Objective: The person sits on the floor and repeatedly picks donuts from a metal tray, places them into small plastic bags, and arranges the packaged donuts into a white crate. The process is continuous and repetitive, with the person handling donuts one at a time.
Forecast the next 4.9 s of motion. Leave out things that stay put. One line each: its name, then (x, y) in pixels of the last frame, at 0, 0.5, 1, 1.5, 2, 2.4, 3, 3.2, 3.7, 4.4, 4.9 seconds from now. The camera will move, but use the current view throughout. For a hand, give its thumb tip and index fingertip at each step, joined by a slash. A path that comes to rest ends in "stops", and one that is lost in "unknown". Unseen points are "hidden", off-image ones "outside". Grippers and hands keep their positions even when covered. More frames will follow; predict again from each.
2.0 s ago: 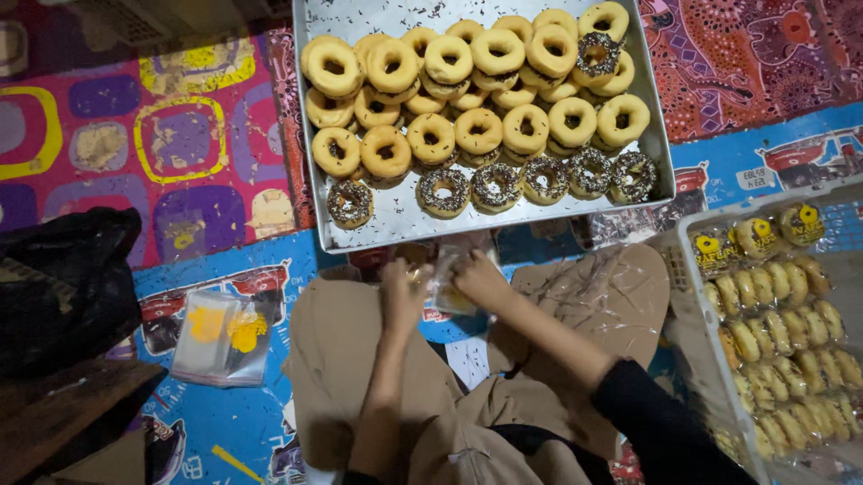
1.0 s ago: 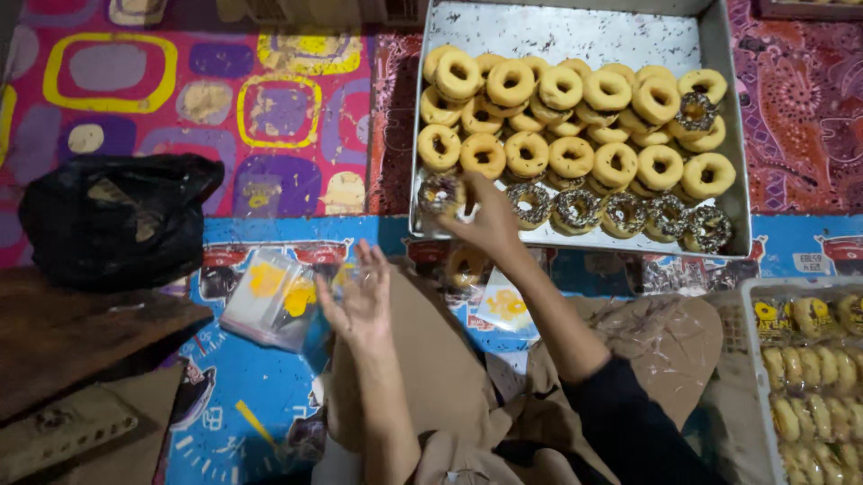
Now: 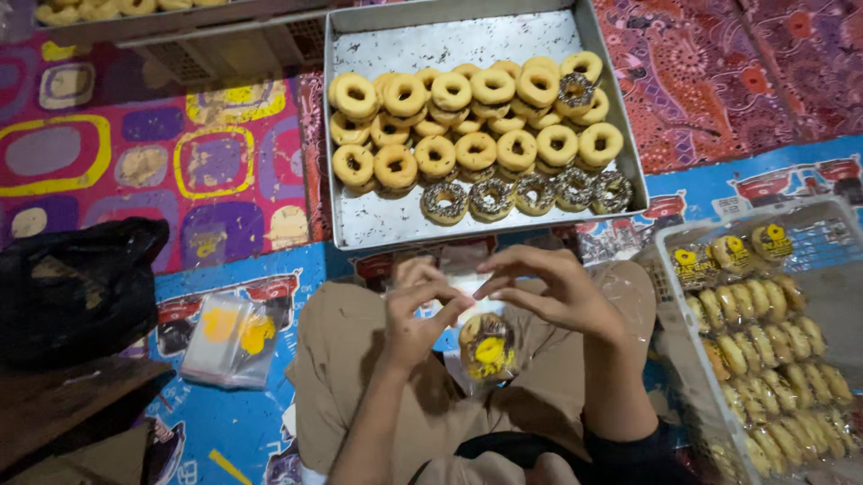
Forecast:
chocolate sprinkle donut: (487, 344) (461, 293) (388, 286) (413, 270) stops
chocolate sprinkle donut: (444, 202) (444, 202) (444, 202) (444, 202) (444, 202) (444, 202) (449, 222) (465, 318) (451, 296) (469, 302) (420, 337)
clear bag with yellow logo: (487, 346) (472, 281) (390, 284) (413, 269) stops
clear bag with yellow logo: (465, 291) (465, 291) (465, 291) (454, 299) (463, 293) (429, 284) (371, 270) (392, 277) (445, 294) (470, 300) (422, 331)
left hand: (460, 298)/(459, 293) (447, 319)/(448, 312) (371, 299)/(366, 304) (392, 281)/(382, 286) (471, 305)/(472, 296) (394, 277)/(398, 272) (332, 282)/(357, 262) (357, 284)/(377, 259) (436, 299)/(422, 276) (477, 343)/(476, 332) (413, 329)/(412, 329)
right hand: (491, 304)/(480, 282) (511, 292)/(517, 275) (416, 305)/(413, 311) (466, 301)/(474, 295) (486, 334)/(480, 326) (444, 345)/(428, 314) (464, 246)/(475, 210) (480, 334)/(489, 296) (476, 303)/(478, 279) (497, 341)/(494, 326) (563, 305)/(570, 303)

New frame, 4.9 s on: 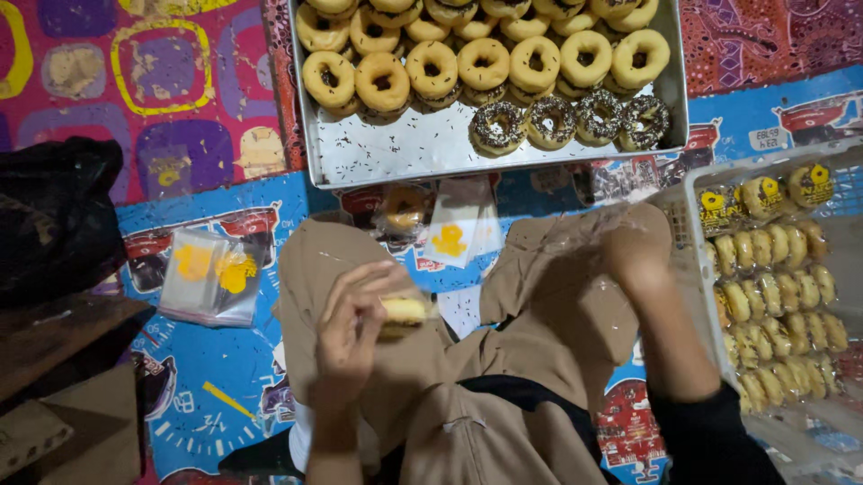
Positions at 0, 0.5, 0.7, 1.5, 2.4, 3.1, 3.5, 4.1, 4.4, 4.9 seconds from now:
chocolate sprinkle donut: (406, 209) (406, 209) (406, 209) (568, 243) (782, 274) hidden hidden hidden hidden hidden
chocolate sprinkle donut: (402, 311) (380, 291) (397, 287) (478, 247) (762, 266) (721, 257) stops
donut in clear bag: (410, 197) (410, 197) (410, 197) (410, 197) (427, 215) (500, 259) (724, 318) (743, 303) stops
clear bag with yellow logo: (406, 212) (406, 212) (406, 212) (568, 242) (785, 274) hidden hidden hidden hidden hidden
clear bag with yellow logo: (402, 311) (380, 294) (397, 290) (474, 248) (760, 266) (721, 257) stops
clear bag with yellow logo: (456, 229) (456, 229) (456, 229) (456, 229) (456, 229) (456, 229) (456, 229) (456, 229) (442, 230) (465, 209)
left hand: (395, 295)/(393, 295) (365, 302)/(343, 295) (376, 299)/(355, 283) (460, 232)/(485, 233) (451, 248)/(445, 206) (501, 280)/(511, 244) (627, 306)/(636, 288) (401, 262)/(391, 250) (414, 264)/(407, 251) (468, 217)/(456, 206)
right hand: (572, 244)/(579, 242) (406, 291)/(405, 302) (433, 311)/(439, 281) (561, 255)/(572, 231) (780, 270)/(809, 291) (602, 330)/(669, 269) (693, 336)/(753, 299) (549, 250)/(543, 238) (456, 206)/(458, 196) (478, 235)/(476, 230)

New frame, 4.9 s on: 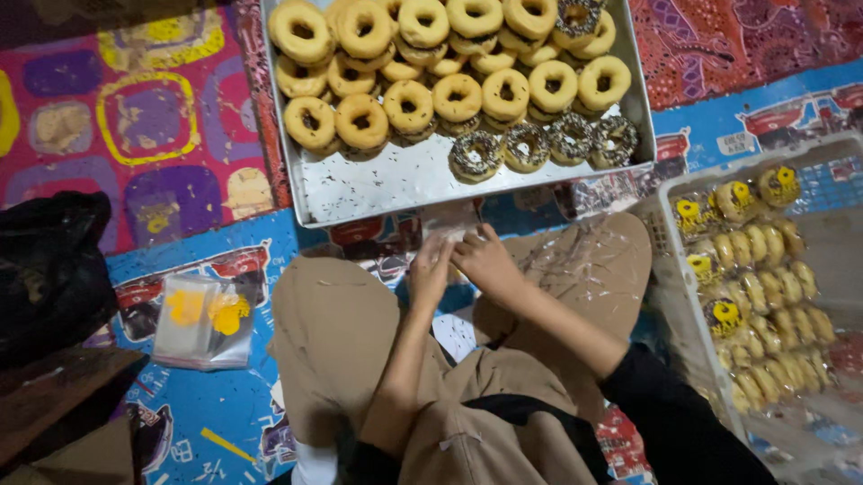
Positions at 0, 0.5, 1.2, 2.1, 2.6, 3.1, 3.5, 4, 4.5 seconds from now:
chocolate sprinkle donut: (475, 156) (475, 156) (448, 277) (478, 273) (437, 287) (435, 301) (388, 292) (391, 263) (400, 243)
clear bag with yellow logo: (452, 240) (429, 258) (400, 251) (485, 279) (442, 292) (438, 301) (389, 289) (391, 263) (400, 243)
clear bag with yellow logo: hidden hidden hidden hidden hidden (462, 250) (452, 255) (446, 257) (461, 249)
left hand: (455, 247)/(443, 237) (387, 245)/(400, 242) (372, 255)/(377, 231) (471, 318)/(468, 308) (447, 343)/(450, 335) (423, 333)/(427, 314) (358, 253)/(354, 262) (369, 263)/(363, 271) (462, 248)/(462, 243)
right hand: (466, 264)/(464, 259) (469, 254)/(470, 227) (456, 302)/(463, 255) (508, 299)/(496, 285) (481, 330)/(476, 307) (520, 257)/(506, 238) (411, 262)/(406, 255) (443, 247)/(453, 238) (476, 260)/(472, 256)

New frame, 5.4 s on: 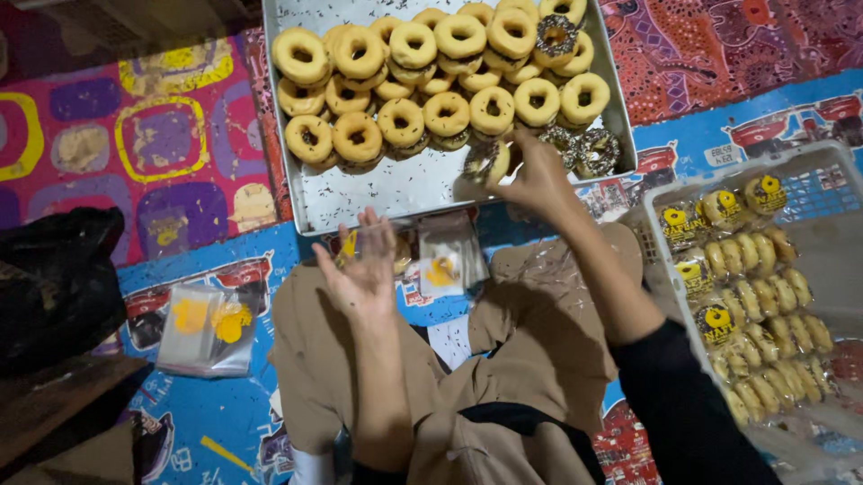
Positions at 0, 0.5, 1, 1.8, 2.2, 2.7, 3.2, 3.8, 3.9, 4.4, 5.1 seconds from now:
chocolate sprinkle donut: (488, 162) (371, 245) (483, 313) (408, 313) (378, 328) (392, 255) stops
chocolate sprinkle donut: (557, 145) (557, 145) (557, 145) (557, 145) (557, 145) (557, 145) (557, 145) (550, 147) (542, 141) (425, 285) (478, 318)
clear bag with yellow logo: (357, 247) (364, 249) (484, 320) (408, 316) (378, 330) (392, 257) stops
clear bag with yellow logo: (442, 261) (442, 261) (442, 261) (442, 261) (442, 261) (437, 264) (495, 234) (390, 282) (380, 275) (403, 275) (477, 328)
left hand: (313, 249)/(339, 231) (368, 245)/(359, 212) (449, 295)/(441, 291) (380, 257)/(382, 264) (357, 333)/(352, 341) (381, 260)/(368, 263) (494, 280)/(496, 269) (359, 278)/(375, 271) (350, 274)/(368, 263) (371, 279)/(378, 236) (447, 298)/(438, 294)
right hand: (488, 191)/(506, 147) (420, 271)/(414, 246) (486, 276)/(477, 259) (453, 293)/(443, 262) (403, 330)/(405, 343) (444, 260)/(446, 244) (488, 278)/(479, 263) (531, 162)/(576, 137) (520, 166)/(567, 132) (440, 309)/(442, 261) (477, 292)/(457, 270)

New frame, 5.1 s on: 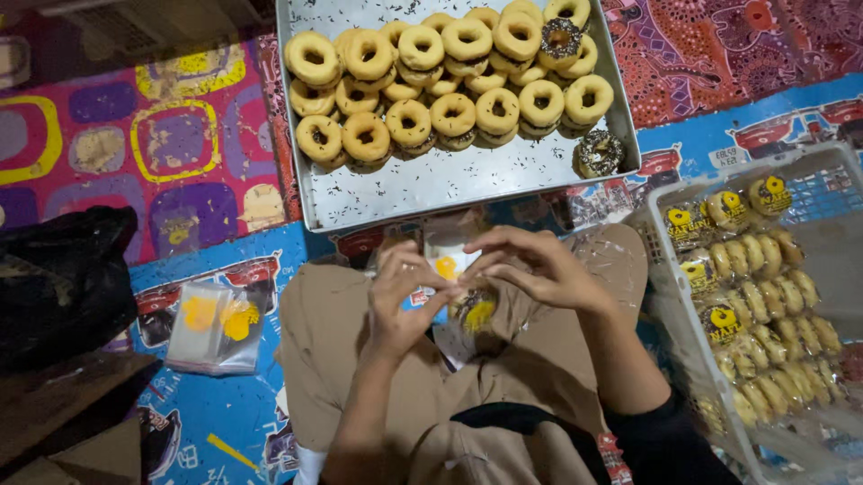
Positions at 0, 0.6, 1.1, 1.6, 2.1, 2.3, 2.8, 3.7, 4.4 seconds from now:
chocolate sprinkle donut: (476, 306) (409, 296) (350, 303) (367, 278) (367, 286) (380, 252) stops
clear bag with yellow logo: (476, 311) (410, 294) (352, 301) (368, 274) (368, 285) (380, 251) stops
clear bag with yellow logo: hidden hidden hidden hidden hidden hidden (478, 267) (486, 311) (453, 302)
left hand: (445, 289)/(436, 286) (385, 303)/(381, 291) (334, 310)/(332, 311) (342, 283)/(338, 285) (348, 291)/(341, 295) (364, 257)/(350, 256) (476, 272)/(470, 250) (452, 276)/(456, 276) (437, 273)/(455, 273)
right hand: (475, 280)/(456, 259) (521, 238)/(514, 220) (397, 295)/(398, 302) (375, 266)/(381, 270) (473, 266)/(478, 258) (513, 242)/(517, 239) (479, 251)/(481, 236) (480, 290)/(473, 262) (458, 312)/(455, 290)

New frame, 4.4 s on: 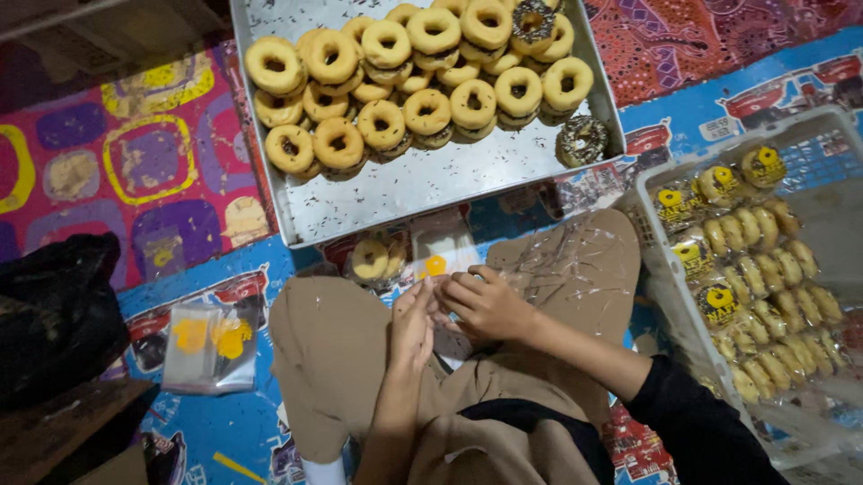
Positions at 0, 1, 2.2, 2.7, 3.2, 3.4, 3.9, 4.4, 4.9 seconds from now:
chocolate sprinkle donut: (581, 141) (581, 141) (408, 263) (451, 343) (437, 325) (404, 331) (345, 310) (353, 318) (401, 328)
clear bag with yellow logo: (445, 307) (413, 267) (393, 268) (447, 350) (426, 334) (398, 338) (344, 307) (354, 321) (400, 327)
left hand: (427, 278)/(447, 276) (366, 247)/(381, 238) (360, 270)/(362, 232) (412, 294)/(419, 282) (420, 351)/(408, 345) (391, 362)/(386, 351) (310, 295)/(307, 303) (330, 328)/(328, 335) (365, 314)/(361, 317)
right hand: (449, 318)/(445, 296) (476, 267)/(476, 238) (424, 289)/(431, 257) (449, 326)/(438, 309) (447, 362)/(440, 347) (469, 313)/(453, 304) (367, 285)/(369, 285) (462, 296)/(451, 274) (418, 333)/(410, 310)

